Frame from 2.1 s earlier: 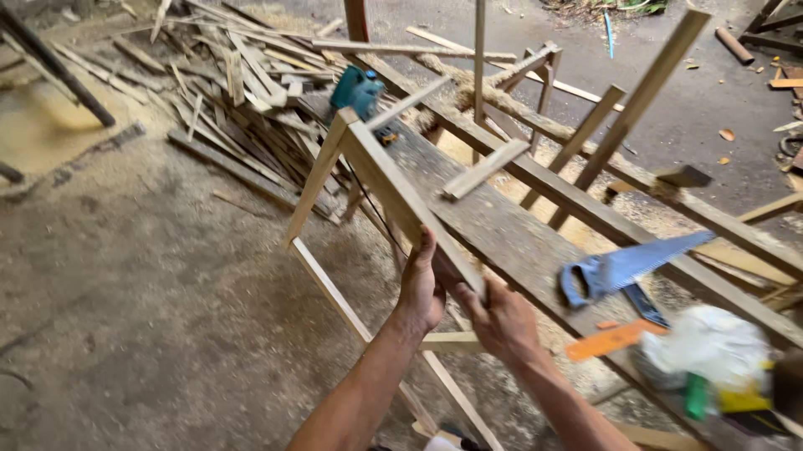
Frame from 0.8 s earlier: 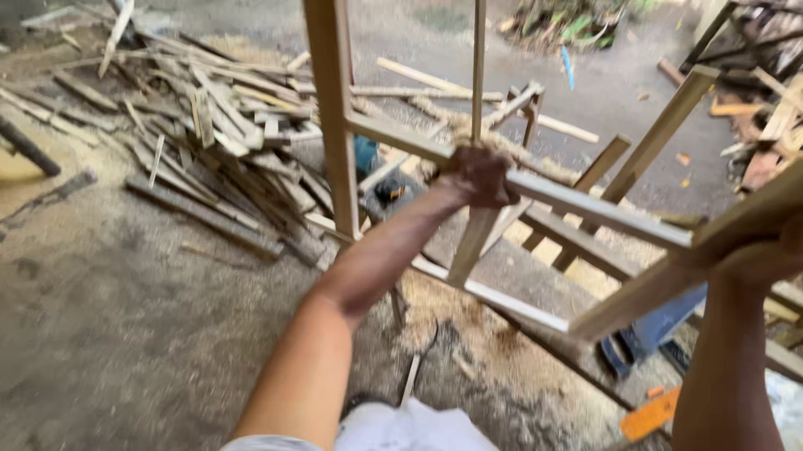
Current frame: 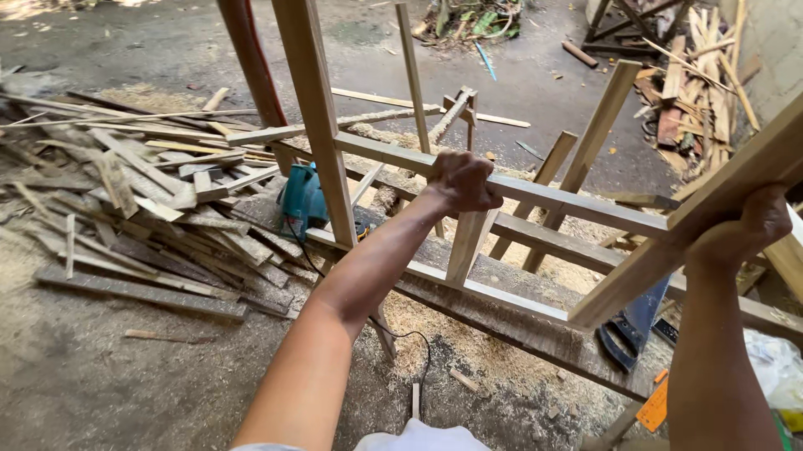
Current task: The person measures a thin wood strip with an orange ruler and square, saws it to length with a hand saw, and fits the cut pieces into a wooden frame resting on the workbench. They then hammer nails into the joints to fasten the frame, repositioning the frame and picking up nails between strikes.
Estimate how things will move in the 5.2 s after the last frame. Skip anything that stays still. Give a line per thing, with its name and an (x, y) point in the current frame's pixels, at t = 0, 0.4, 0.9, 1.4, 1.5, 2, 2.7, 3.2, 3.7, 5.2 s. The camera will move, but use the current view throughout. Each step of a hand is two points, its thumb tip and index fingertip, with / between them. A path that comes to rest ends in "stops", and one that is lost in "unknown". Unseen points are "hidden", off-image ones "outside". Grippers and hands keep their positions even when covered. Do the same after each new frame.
wooden frame: (496, 185) (498, 184) (493, 170) (495, 179) (492, 182) (490, 192) (492, 187) (489, 185) (488, 186) (489, 194)
short wood strip: hidden hidden hidden hidden hidden (520, 256) (546, 290) (531, 269) (527, 262) (526, 264)
left hand: (490, 191)/(477, 192) (498, 191)/(487, 185) (512, 180)/(493, 179) (502, 183)/(493, 180) (503, 182)/(494, 177) (505, 194)/(493, 193) (518, 213)/(508, 193) (517, 209)/(499, 193) (515, 211)/(499, 195) (546, 217)/(543, 220)
right hand: (784, 190)/(740, 206) (773, 195)/(736, 202) (608, 232)/(623, 224) (474, 245)/(486, 242) (469, 243)/(486, 237) (511, 267)/(507, 270) (550, 284)/(548, 282) (531, 262)/(534, 245) (529, 259)/(529, 249) (498, 311)/(500, 300)

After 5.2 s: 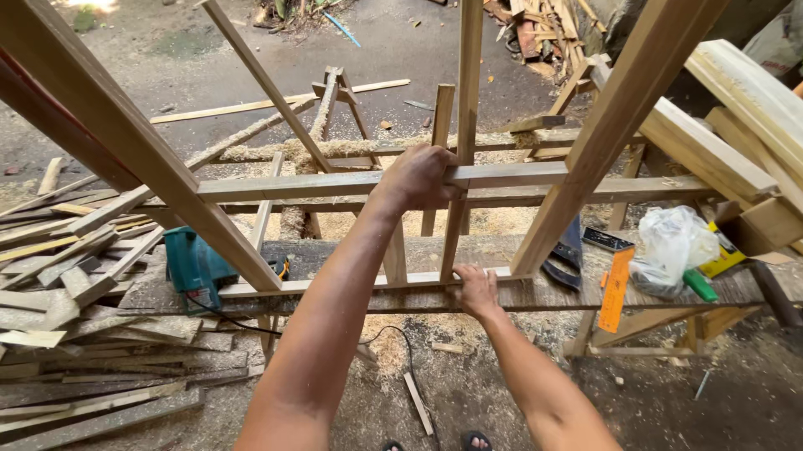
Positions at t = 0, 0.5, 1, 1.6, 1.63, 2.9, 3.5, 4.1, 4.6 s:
wooden frame: (386, 182) (386, 183) (391, 179) (391, 182) (387, 182) (394, 181) (504, 161) (400, 171) (384, 179)
short wood strip: (452, 236) (452, 236) (454, 234) (456, 237) (457, 238) (470, 242) stops
yellow cardboard nail box: (747, 238) (747, 238) (747, 238) (747, 238) (747, 238) (747, 238) (747, 238) (770, 185) (630, 234)
left hand: (450, 183)/(449, 187) (449, 187)/(448, 189) (450, 186)/(450, 186) (460, 192)/(443, 183) (461, 191)/(443, 182) (605, 142)/(563, 106) (600, 141)/(537, 124) (599, 137)/(576, 132) (549, 204)/(550, 152)
right hand: (445, 286)/(443, 273) (453, 277)/(441, 277) (449, 276)/(442, 273) (459, 277)/(443, 267) (462, 278)/(444, 267) (575, 196)/(584, 173) (727, 256)/(750, 234) (758, 212)/(762, 205) (637, 251)/(637, 252)

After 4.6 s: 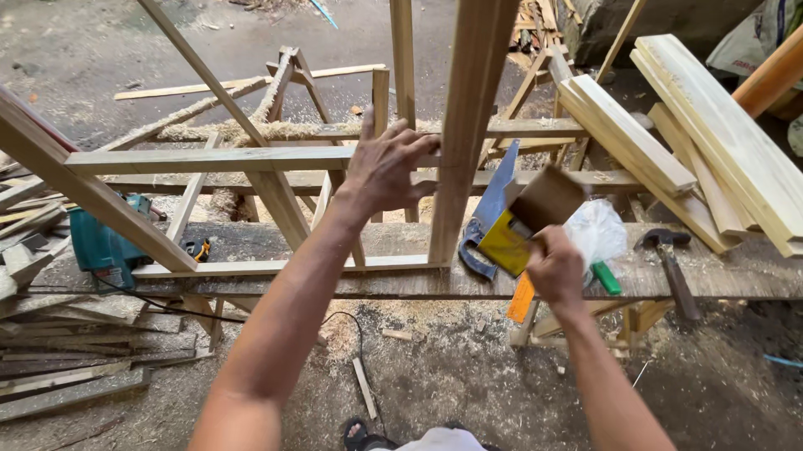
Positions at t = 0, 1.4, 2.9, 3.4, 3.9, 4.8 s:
short wood strip: (353, 233) (353, 233) (353, 233) (353, 233) (337, 217) (342, 219)
yellow cardboard nail box: (527, 223) (489, 256) stops
small bunch of nails: hidden hidden hidden (494, 256) (448, 271) (380, 252)
left hand: (436, 191)/(437, 137) (421, 191)/(426, 150) (422, 185)/(427, 145) (394, 182)/(388, 147) (355, 167)/(348, 158) (342, 176)/(346, 171)
right hand: (535, 241)/(535, 241) (478, 259)/(475, 255) (479, 264)/(477, 261) (496, 256)/(498, 267) (446, 268)/(446, 275) (383, 245)/(388, 256)

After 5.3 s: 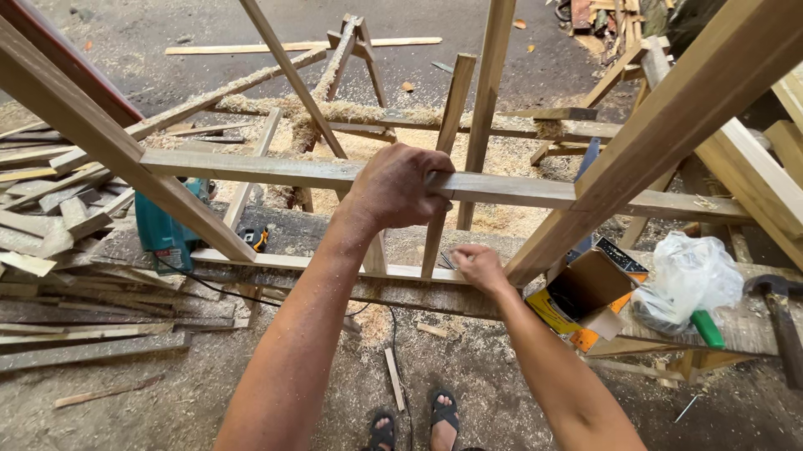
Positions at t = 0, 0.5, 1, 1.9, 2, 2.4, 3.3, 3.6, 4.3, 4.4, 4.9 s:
wooden frame: (355, 177) (365, 167) (357, 163) (370, 171) (378, 166) (439, 168) (461, 179) (484, 164) (363, 163) (349, 162) (371, 179)
claw hammer: (784, 326) (784, 326) (784, 326) (784, 326) (784, 326) (784, 326) (784, 326) (789, 328) (755, 309) (735, 304) (602, 270)
left hand: (435, 193)/(442, 191) (460, 197)/(468, 154) (465, 175)/(474, 161) (630, 220)/(636, 216) (669, 216)/(668, 213) (645, 187)/(625, 194) (616, 196)/(612, 185) (621, 186)/(611, 181) (605, 190)/(598, 188) (607, 190)/(602, 183) (536, 191)/(533, 193)
right hand: (454, 251)/(448, 250) (520, 224)/(505, 224) (471, 189)/(456, 179) (570, 207)/(620, 175) (571, 198)/(605, 171) (589, 237)/(603, 208) (776, 361)/(781, 349) (770, 350)/(801, 345) (710, 335)/(720, 335) (686, 320)/(700, 320) (584, 243)/(585, 241)

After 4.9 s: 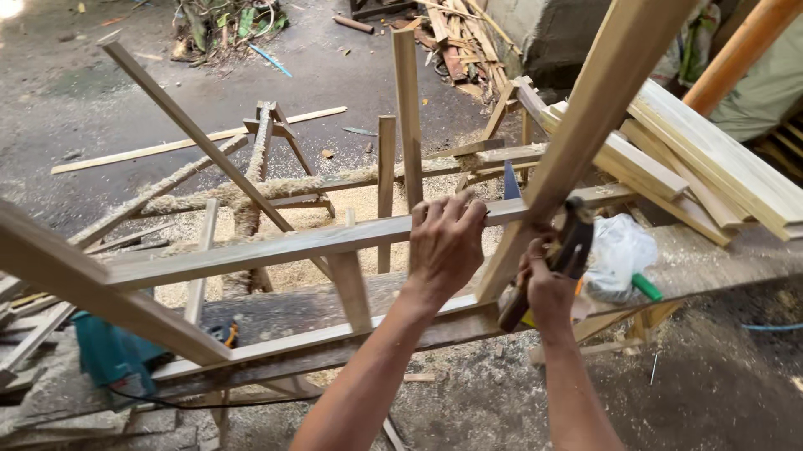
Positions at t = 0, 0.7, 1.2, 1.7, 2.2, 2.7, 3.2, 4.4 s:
claw hammer: (552, 261) (502, 244) (518, 175) (503, 172) (487, 189) (498, 234) (502, 258) (572, 123)
single nail: hidden (432, 198) (419, 205) (422, 210) stops
left hand: (484, 209)/(481, 212) (432, 197)/(438, 197) (424, 193)/(427, 193) (428, 199)/(431, 199) (425, 202)/(430, 204) (419, 225)/(406, 224) (420, 231)/(396, 227) (416, 230)/(405, 232)
right hand: (533, 241)/(532, 240) (485, 235)/(486, 232) (489, 185)/(489, 161) (474, 173)/(474, 155) (460, 192)/(461, 185) (477, 221)/(479, 207) (477, 244)/(476, 234) (499, 145)/(500, 176)

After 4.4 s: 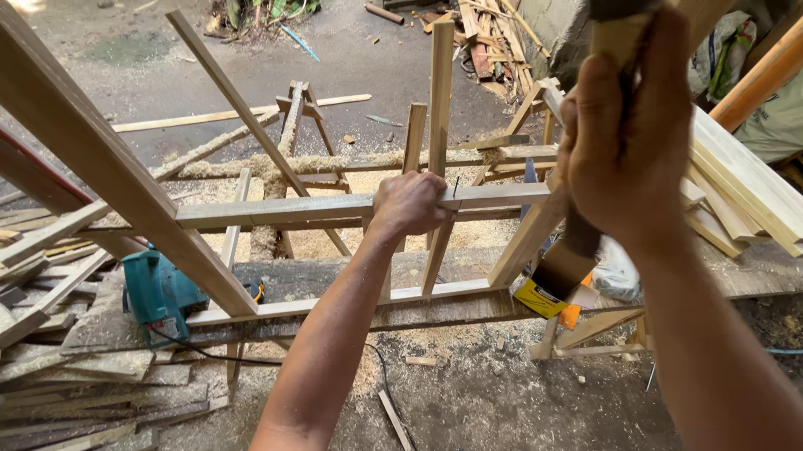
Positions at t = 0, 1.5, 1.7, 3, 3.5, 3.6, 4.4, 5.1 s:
claw hammer: (609, 113) (522, 207) (563, 157) (537, 285) (495, 307) (494, 302) (480, 307) (480, 307)
left hand: (441, 210)/(431, 211) (444, 207)/(439, 206) (453, 209)/(437, 210) (447, 213)/(441, 210) (440, 214)/(428, 207) (440, 212)/(423, 208) (439, 227)/(429, 216) (402, 218)/(376, 208)
right hand: (538, 128)/(535, 159) (526, 174)/(526, 190) (552, 145)/(548, 160) (527, 275)/(523, 278) (479, 302)/(489, 295) (476, 298)/(485, 290) (442, 263)/(444, 256) (438, 257)/(437, 253)

